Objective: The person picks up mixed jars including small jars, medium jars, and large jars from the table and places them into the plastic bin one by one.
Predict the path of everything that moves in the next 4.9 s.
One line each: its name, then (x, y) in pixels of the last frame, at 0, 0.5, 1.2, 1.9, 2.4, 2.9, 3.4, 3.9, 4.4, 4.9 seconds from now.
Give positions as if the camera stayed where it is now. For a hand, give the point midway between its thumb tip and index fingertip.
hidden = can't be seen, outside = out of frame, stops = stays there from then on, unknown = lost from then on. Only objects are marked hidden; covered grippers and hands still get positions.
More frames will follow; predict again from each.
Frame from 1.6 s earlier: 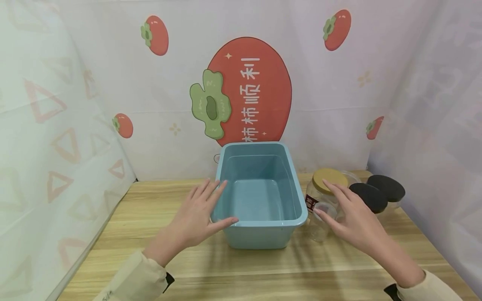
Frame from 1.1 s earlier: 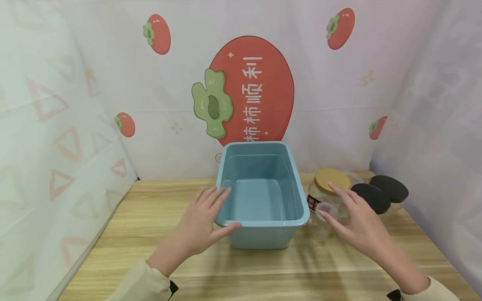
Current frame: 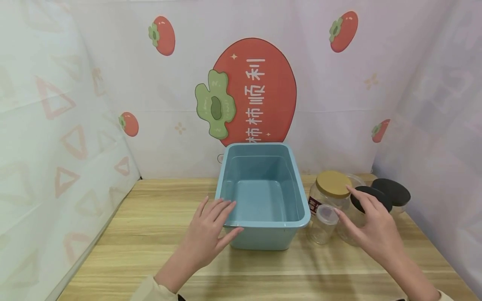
right hand: (344, 202) (349, 199) (354, 197) (364, 197) (363, 197) (363, 199) (363, 198) (363, 201) stops

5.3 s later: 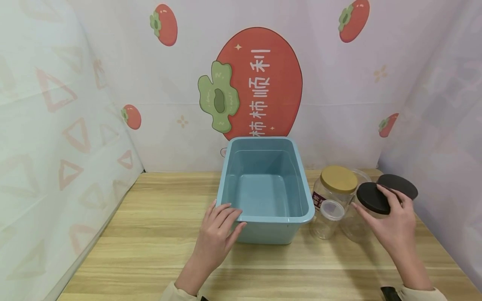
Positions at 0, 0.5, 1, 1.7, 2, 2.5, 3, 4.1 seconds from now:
tall clear jar with black lid: (365, 212) (368, 212) (370, 212) (374, 212) (375, 211) (379, 211) (380, 209) (387, 203)
right hand: (369, 198) (372, 198) (374, 197) (378, 195) (381, 194) (383, 191) (383, 188) (391, 178)

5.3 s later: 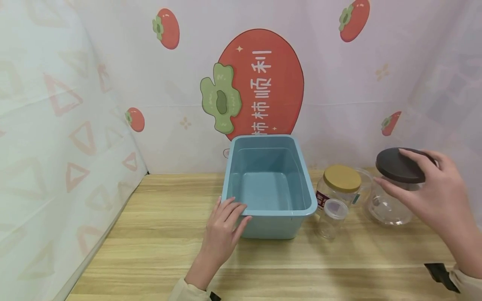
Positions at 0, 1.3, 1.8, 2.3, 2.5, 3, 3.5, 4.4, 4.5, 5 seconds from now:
tall clear jar with black lid: (392, 190) (380, 178) (377, 174) (373, 170) (372, 167) (368, 163) (364, 160) (351, 156) (349, 155) (343, 152)
right hand: (393, 167) (376, 158) (372, 155) (368, 152) (365, 150) (359, 147) (354, 144) (341, 139) (339, 138) (331, 134)

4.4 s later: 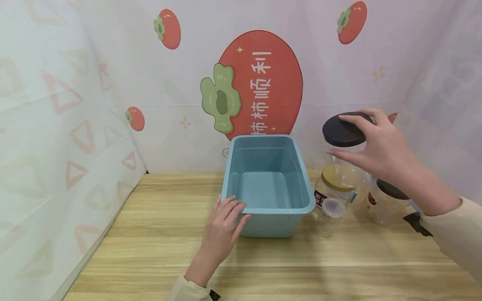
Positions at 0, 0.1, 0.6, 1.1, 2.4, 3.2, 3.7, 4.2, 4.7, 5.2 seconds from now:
tall clear jar with black lid: (349, 155) (347, 154) (341, 151) (334, 150) (318, 149) (303, 151) (295, 152) (288, 153) (284, 154) (281, 155)
right hand: (339, 138) (337, 137) (330, 133) (322, 132) (304, 133) (289, 135) (279, 137) (272, 139) (268, 140) (265, 143)

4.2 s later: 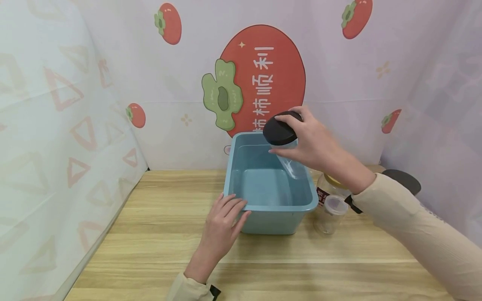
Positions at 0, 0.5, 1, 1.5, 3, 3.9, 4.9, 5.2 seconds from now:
tall clear jar with black lid: (291, 150) (286, 151) (284, 153) (281, 154) (273, 162) (267, 182) (263, 191) (263, 191)
right hand: (275, 136) (270, 137) (268, 140) (263, 143) (256, 150) (252, 154) (270, 146) (276, 146)

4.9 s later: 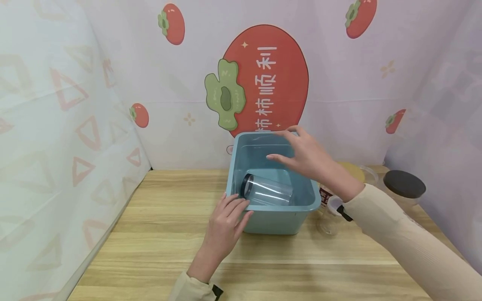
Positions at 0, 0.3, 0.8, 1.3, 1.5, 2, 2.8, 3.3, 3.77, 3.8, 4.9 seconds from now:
right hand: (273, 146) (279, 146) (288, 149) (295, 150) (298, 151) (304, 154) (308, 160) (310, 164) (315, 167) (316, 167) (321, 173)

